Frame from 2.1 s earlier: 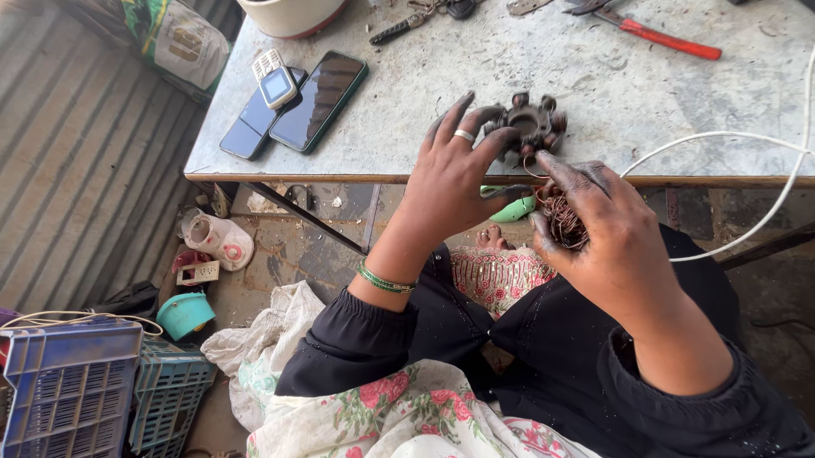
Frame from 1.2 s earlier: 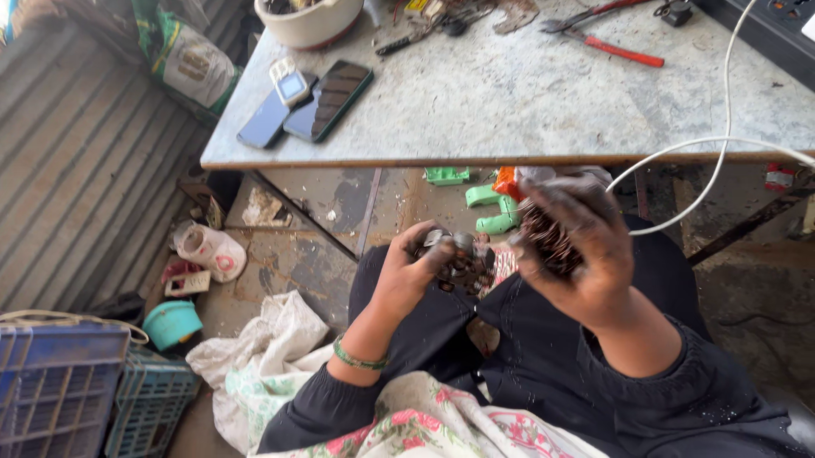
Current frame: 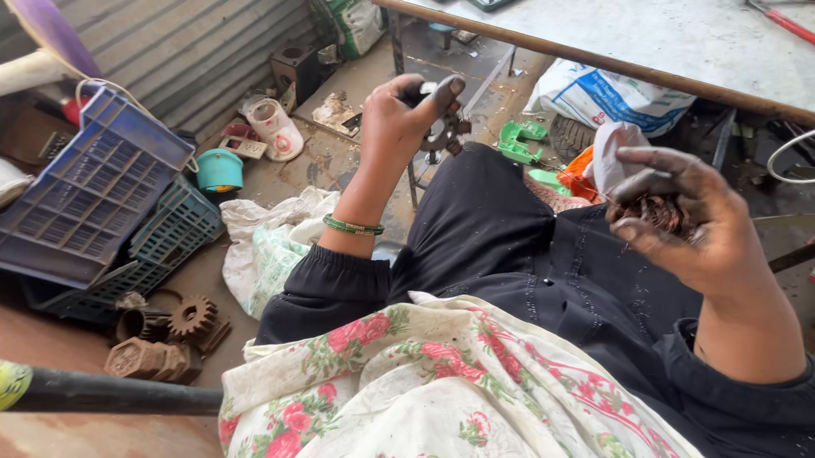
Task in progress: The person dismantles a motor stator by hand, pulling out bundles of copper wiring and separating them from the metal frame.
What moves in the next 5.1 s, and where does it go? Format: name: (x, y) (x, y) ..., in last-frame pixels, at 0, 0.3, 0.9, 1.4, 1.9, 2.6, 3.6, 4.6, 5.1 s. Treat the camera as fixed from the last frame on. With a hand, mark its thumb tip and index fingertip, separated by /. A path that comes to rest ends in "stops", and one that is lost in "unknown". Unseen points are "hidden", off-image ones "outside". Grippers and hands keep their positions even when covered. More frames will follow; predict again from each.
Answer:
dark metal motor stator: (441, 125) (443, 117) (441, 126) (536, 192) (464, 119) (481, 136) (443, 139) (464, 154) (468, 158)
tangled copper wire bundle: (655, 214) (666, 213) (643, 171) (736, 70) (534, 196) (582, 217) (612, 202) (555, 189) (532, 187)
left hand: (457, 87)/(441, 108) (454, 79)/(440, 93) (462, 101)/(430, 118) (553, 213)/(529, 188) (497, 126)/(451, 121) (495, 137)/(467, 120) (463, 131)/(437, 124) (481, 110)/(464, 126) (488, 116)/(469, 133)
right hand: (627, 233)/(632, 161) (677, 183)/(617, 140) (644, 180)/(626, 126) (714, 64)/(747, 50) (510, 195)/(520, 176) (560, 259)/(542, 230) (583, 201)/(588, 182) (540, 194)/(530, 158) (521, 193)/(509, 158)

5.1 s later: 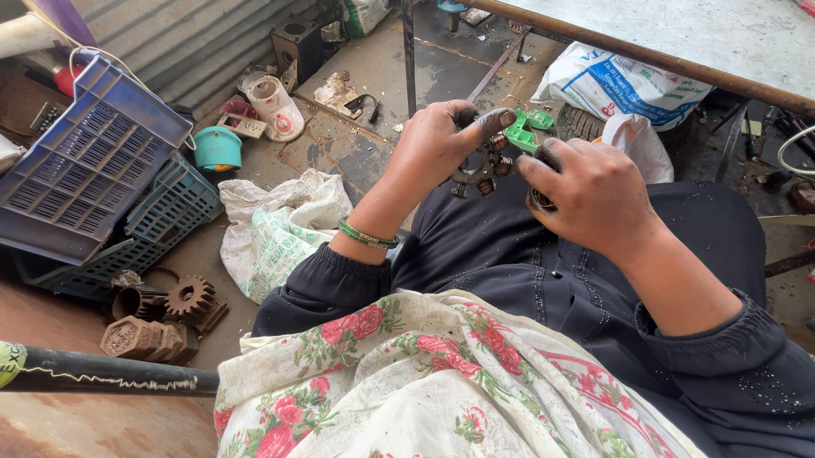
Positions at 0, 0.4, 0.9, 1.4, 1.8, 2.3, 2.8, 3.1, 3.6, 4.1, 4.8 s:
dark metal motor stator: (480, 158) (479, 162) (483, 164) (488, 185) (498, 189) (502, 190) (508, 182) (508, 185) (494, 181) (469, 175) (448, 207)
tangled copper wire bundle: (542, 193) (562, 193) (576, 189) (569, 192) (605, 173) (577, 222) (569, 206) (568, 213) (666, 171) (654, 190) (695, 98)
left hand: (506, 117)/(482, 133) (504, 110)/(487, 141) (497, 100)/(497, 138) (522, 143)/(507, 170) (527, 139)/(525, 166) (522, 127)/(529, 160) (531, 142)/(515, 150) (531, 157)/(515, 152) (518, 169)/(504, 155) (491, 133)/(485, 141) (475, 194)/(466, 180)
right hand: (531, 198)/(522, 162) (536, 192)/(537, 174) (547, 183)/(551, 170) (540, 200)/(540, 184) (572, 175)/(579, 154) (542, 220)/(547, 181) (544, 209)/(552, 169) (539, 218)/(543, 193) (644, 156)/(644, 141) (631, 184)/(635, 176) (688, 83)/(694, 78)

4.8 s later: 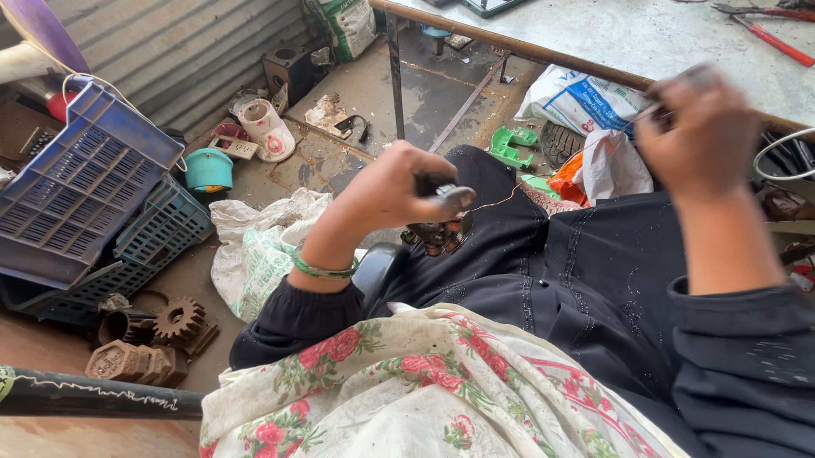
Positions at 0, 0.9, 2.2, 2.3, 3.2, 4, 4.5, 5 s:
dark metal motor stator: (437, 219) (426, 211) (414, 211) (444, 237) (460, 275) (462, 265) (464, 310) (484, 232)
tangled copper wire bundle: (662, 114) (650, 150) (588, 160) (601, 160) (588, 155) (723, 127) (653, 143) (704, 131)
left hand: (462, 206)/(453, 193) (444, 182)/(428, 184) (423, 199)/(416, 191) (458, 233)/(446, 219) (469, 268)/(457, 248) (485, 257)/(468, 237) (480, 321)/(476, 287) (497, 229)/(493, 207)
right hand: (655, 101)/(660, 97) (667, 125)/(669, 115) (559, 170)/(570, 143) (587, 150)/(598, 127) (557, 175)/(583, 114) (747, 126)/(726, 80) (607, 164)/(661, 86) (726, 126)/(712, 68)

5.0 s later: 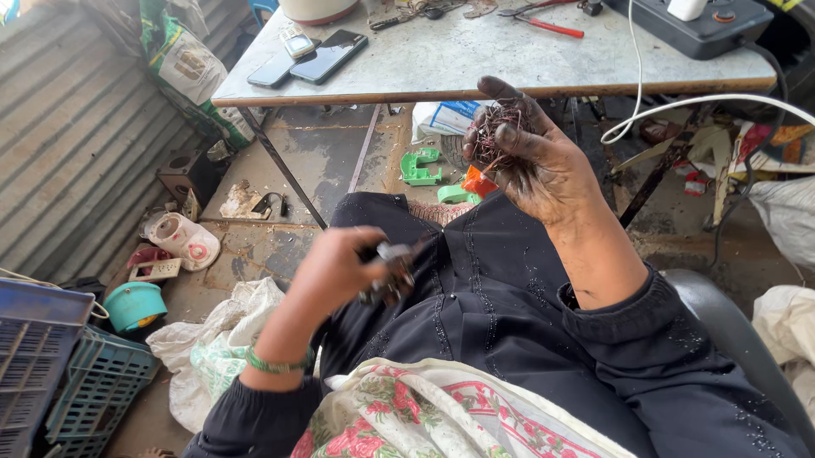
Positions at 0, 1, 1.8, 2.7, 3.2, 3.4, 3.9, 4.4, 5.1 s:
dark metal motor stator: (387, 274) (341, 192) (418, 249) (333, 199) (393, 227) (358, 208) (303, 217) (412, 249) (305, 194)
tangled copper wire bundle: (499, 136) (428, 248) (503, 146) (447, 216) (459, 215) (477, 198) (502, 145) (523, 116) (407, 240)
left hand: (395, 267)/(388, 248) (354, 181)/(324, 186) (433, 239)/(413, 230) (343, 185)/(319, 190) (407, 220)/(382, 215) (376, 196)/(352, 195) (298, 197)/(284, 197) (423, 246)/(409, 230) (304, 181)/(287, 184)
right hand: (506, 130)/(485, 86) (421, 278)/(408, 235) (530, 140)/(498, 128) (435, 239)/(423, 198) (472, 228)/(462, 167) (455, 209)/(480, 178) (479, 148)/(497, 126) (561, 81)/(527, 88) (395, 250)/(398, 224)

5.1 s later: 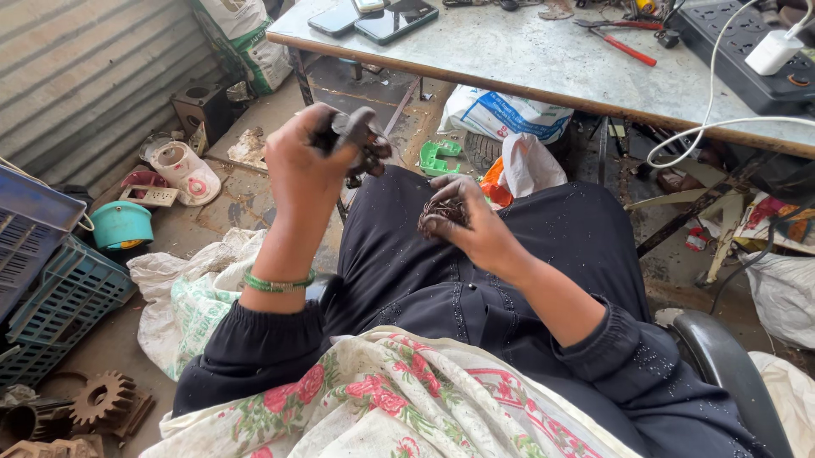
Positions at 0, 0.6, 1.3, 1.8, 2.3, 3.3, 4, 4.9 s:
dark metal motor stator: (358, 144) (448, 215) (437, 217) (431, 194) (421, 189) (446, 214) (470, 232) (438, 209)
tangled copper wire bundle: (444, 216) (518, 142) (487, 207) (479, 209) (479, 237) (493, 209) (503, 185) (488, 212)
left hand: (360, 129)/(342, 128) (468, 223)/(438, 199) (452, 197)/(442, 186) (445, 183)/(429, 178) (436, 181)/(414, 171) (457, 208)/(442, 190) (466, 256)/(477, 219) (456, 226)/(450, 184)
right hand: (431, 223)/(439, 198) (535, 144)/(531, 121) (505, 199)/(474, 183) (465, 223)/(468, 190) (478, 225)/(472, 213) (508, 226)/(488, 176) (479, 200)/(515, 169) (479, 256)/(471, 192)

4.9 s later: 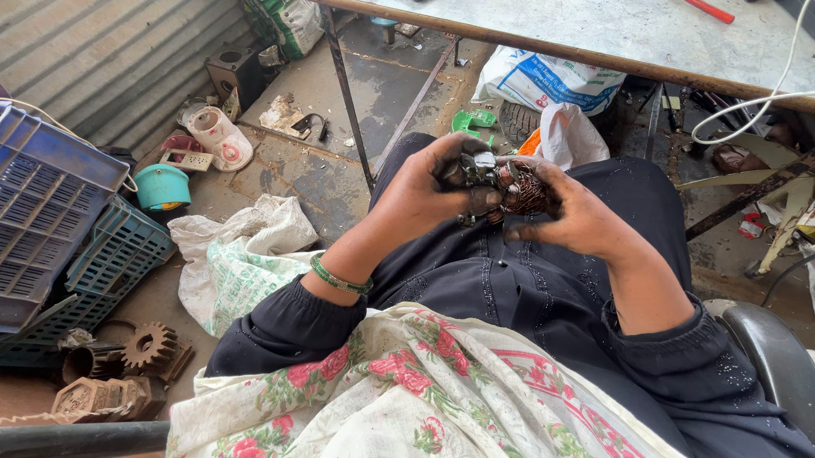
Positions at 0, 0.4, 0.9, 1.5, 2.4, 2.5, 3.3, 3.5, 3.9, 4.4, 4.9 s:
dark metal motor stator: (474, 183) (467, 182) (464, 208) (460, 197) (447, 197) (448, 201) (481, 201) (488, 212) (486, 207) (419, 146) (506, 208)
tangled copper wire bundle: (526, 188) (555, 168) (597, 147) (608, 142) (561, 164) (566, 161) (558, 201) (573, 183) (597, 151) (551, 224) (617, 188)
left hand: (492, 202)/(488, 157) (480, 192)/(475, 146) (476, 218)/(484, 178) (465, 217)/(480, 176) (453, 212)/(462, 168) (453, 213)/(462, 171) (486, 221)/(477, 186) (494, 234)/(490, 192) (492, 230)/(492, 191) (442, 158)/(427, 128) (484, 218)/(502, 203)
right hand: (513, 235)/(508, 166) (537, 190)/(554, 144) (566, 158)/(609, 118) (574, 151)/(623, 109) (535, 192)/(566, 149) (539, 187)/(574, 141) (573, 203)/(550, 173) (581, 185)/(568, 158) (585, 154)/(594, 134) (556, 249)/(535, 215) (663, 168)/(597, 177)

